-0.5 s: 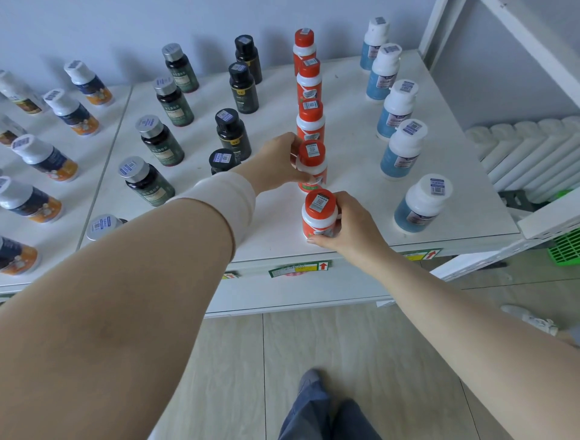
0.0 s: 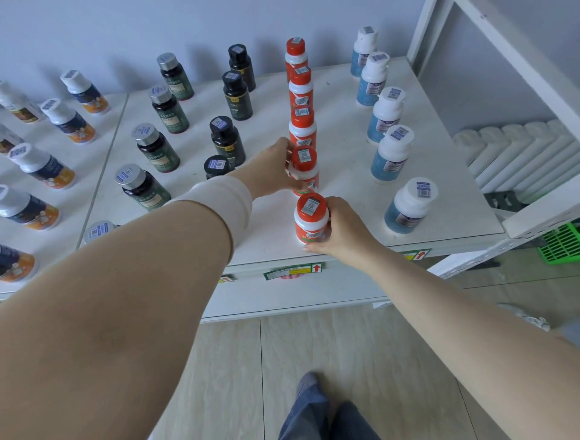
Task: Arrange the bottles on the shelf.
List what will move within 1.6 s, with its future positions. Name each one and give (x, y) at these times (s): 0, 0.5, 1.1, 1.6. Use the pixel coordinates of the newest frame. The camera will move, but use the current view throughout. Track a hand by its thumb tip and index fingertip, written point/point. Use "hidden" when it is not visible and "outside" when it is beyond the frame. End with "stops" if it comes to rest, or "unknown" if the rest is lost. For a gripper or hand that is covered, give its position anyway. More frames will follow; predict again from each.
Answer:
left hand: (306, 183)/(298, 151) (308, 147)/(304, 101) (386, 165)/(375, 125) (407, 161)/(388, 132)
right hand: (299, 248)/(311, 207) (424, 144)/(429, 102) (456, 189)/(450, 147) (398, 231)/(410, 195)

